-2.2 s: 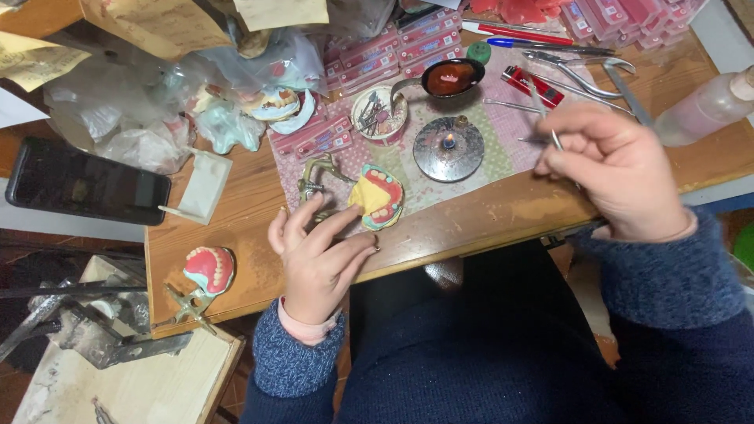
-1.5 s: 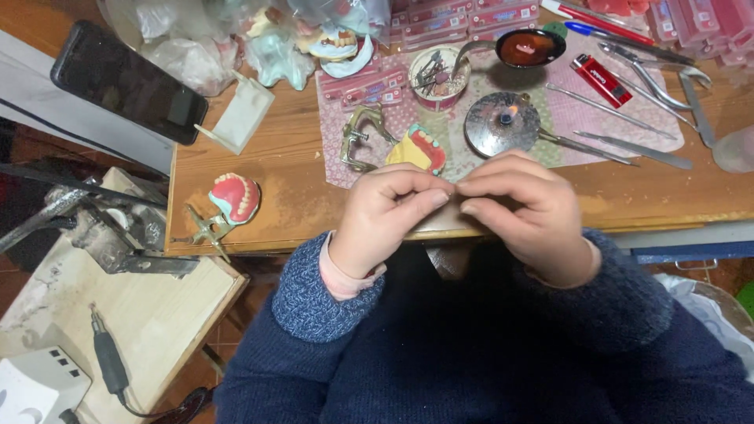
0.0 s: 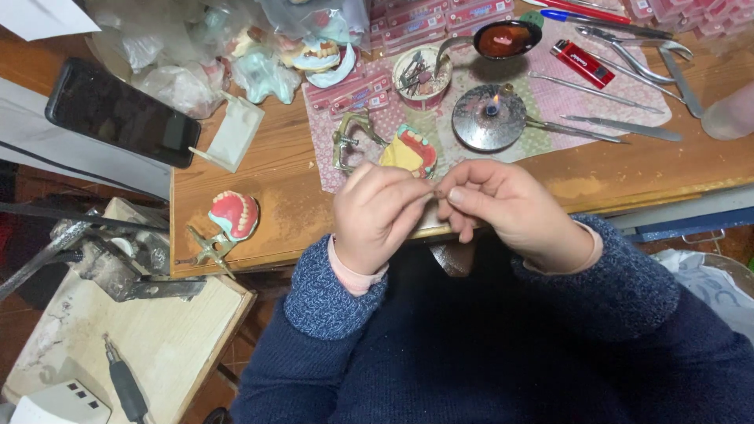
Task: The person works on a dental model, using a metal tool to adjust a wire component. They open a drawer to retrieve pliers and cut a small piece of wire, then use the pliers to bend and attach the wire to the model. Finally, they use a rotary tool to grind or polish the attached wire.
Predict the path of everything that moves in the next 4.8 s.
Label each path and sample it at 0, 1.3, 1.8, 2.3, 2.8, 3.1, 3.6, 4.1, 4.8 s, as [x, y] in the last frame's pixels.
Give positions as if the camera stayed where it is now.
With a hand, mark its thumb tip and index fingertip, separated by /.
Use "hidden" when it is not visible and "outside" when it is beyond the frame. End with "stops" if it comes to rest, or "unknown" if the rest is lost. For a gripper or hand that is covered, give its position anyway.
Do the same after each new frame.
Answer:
left hand: [424, 196]/[427, 183] [427, 183]/[421, 167] [426, 186]/[420, 171] [428, 187]/[421, 172] [429, 187]/[421, 172] [428, 186]/[419, 173] [416, 191]/[410, 179] [422, 188]/[407, 182] [419, 189]/[406, 187]
right hand: [454, 192]/[440, 195] [432, 179]/[437, 179] [443, 169]/[449, 150] [435, 169]/[433, 162] [435, 174]/[436, 167] [435, 177]/[437, 169] [431, 180]/[428, 171] [424, 189]/[425, 180] [429, 187]/[425, 182]

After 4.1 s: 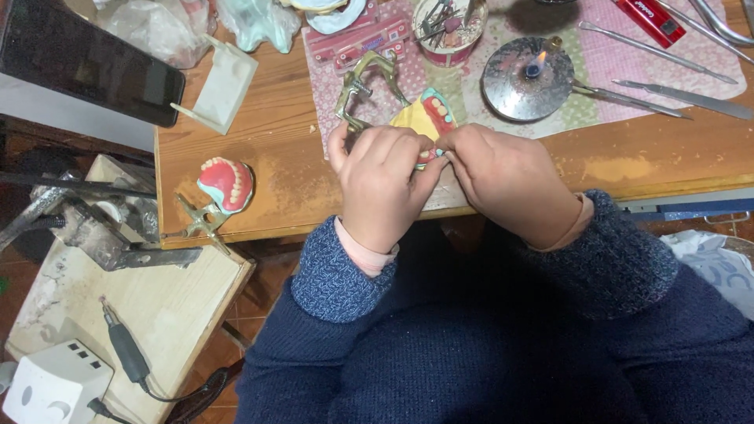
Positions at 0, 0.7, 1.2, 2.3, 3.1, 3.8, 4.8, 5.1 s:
left hand: [441, 157]/[424, 150] [437, 158]/[422, 156] [441, 160]/[424, 154] [435, 156]/[422, 154] [437, 157]/[416, 140] [435, 157]/[415, 146] [429, 168]/[415, 142] [424, 166]/[416, 141]
right hand: [444, 158]/[445, 148] [449, 155]/[445, 150] [449, 156]/[444, 150] [445, 159]/[441, 158] [445, 159]/[440, 144] [441, 155]/[436, 144] [446, 156]/[435, 134] [471, 145]/[466, 112]

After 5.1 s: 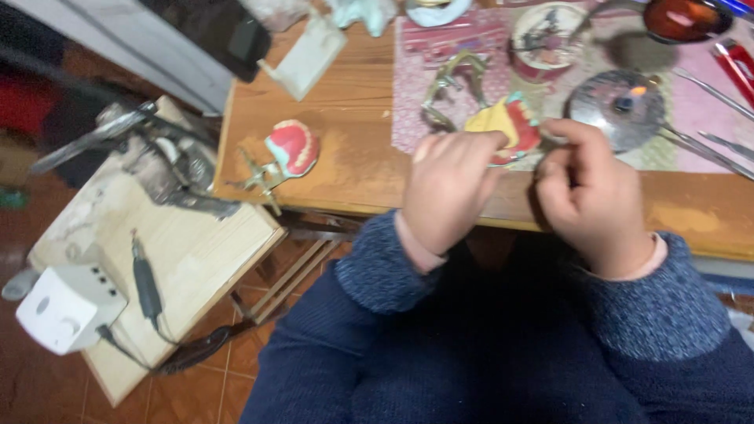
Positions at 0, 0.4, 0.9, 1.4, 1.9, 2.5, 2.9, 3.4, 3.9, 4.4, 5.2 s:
small artificial tooth: hidden hidden hidden [486, 205] [494, 219] [497, 222] [495, 227] stops
left hand: [502, 168]/[505, 141] [409, 142]/[406, 126] [376, 115]/[376, 110] [489, 213]/[481, 198] [496, 232]/[491, 214] [493, 230]/[491, 218] [498, 239]/[488, 223] [497, 240]/[493, 226] [493, 241]/[496, 228] [503, 238]/[498, 223] [492, 236]/[495, 221]
right hand: [551, 159]/[556, 126] [553, 160]/[566, 139] [548, 157]/[553, 139] [501, 205]/[484, 202] [496, 214]/[483, 219] [502, 217]/[491, 226] [501, 224]/[488, 231] [500, 229]/[490, 229] [503, 228]/[490, 227] stops

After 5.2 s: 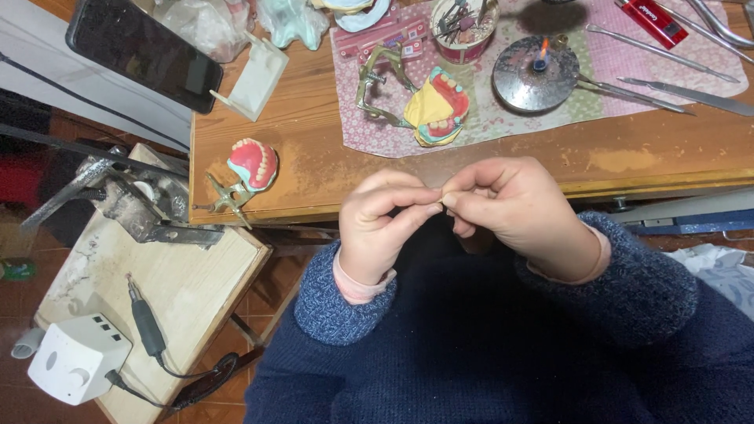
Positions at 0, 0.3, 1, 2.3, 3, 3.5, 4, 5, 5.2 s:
small artificial tooth: [441, 203] [443, 200] [438, 201] [440, 212] [384, 179] [382, 164] hidden hidden [75, 355]
rotary tool handpiece: [146, 323] [146, 323] [146, 323] [146, 323] [146, 323] [146, 323] [146, 323] [251, 227] [259, 205]
left hand: [437, 209]/[435, 194] [442, 206]/[435, 190] [438, 209]/[437, 189] [445, 217]/[442, 204] [382, 181]/[377, 170] [382, 171]/[376, 166] [175, 339]/[175, 341] [158, 384]/[157, 373] [116, 357]/[117, 355]
right hand: [449, 197]/[443, 201] [450, 198]/[447, 199] [451, 197]/[447, 201] [455, 209]/[449, 215] outside outside [436, 169]/[447, 174] [139, 322]/[155, 328] [156, 288]/[173, 295]

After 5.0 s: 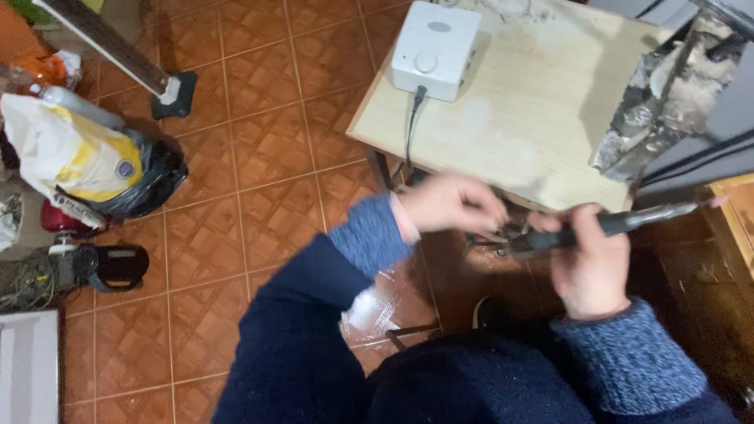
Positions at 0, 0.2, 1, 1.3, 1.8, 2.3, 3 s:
small artificial tooth: hidden [462, 87] [533, 169] [568, 210] [644, 347] [653, 361] [662, 374]
rotary tool handpiece: [607, 225] [647, 236] [594, 269] [586, 284] [586, 310] [586, 312] [580, 318]
left hand: [491, 227]/[499, 220] [462, 130]/[462, 128] [462, 103]/[463, 97] [558, 211]/[564, 204] [641, 355]/[664, 345] [650, 368]/[679, 361] [653, 375]/[673, 367]
right hand: [587, 206]/[568, 217] [639, 220]/[618, 232] [654, 272]/[610, 285] [642, 298]/[620, 285] [648, 344]/[643, 341] [655, 360]/[648, 359] [636, 372]/[643, 369]

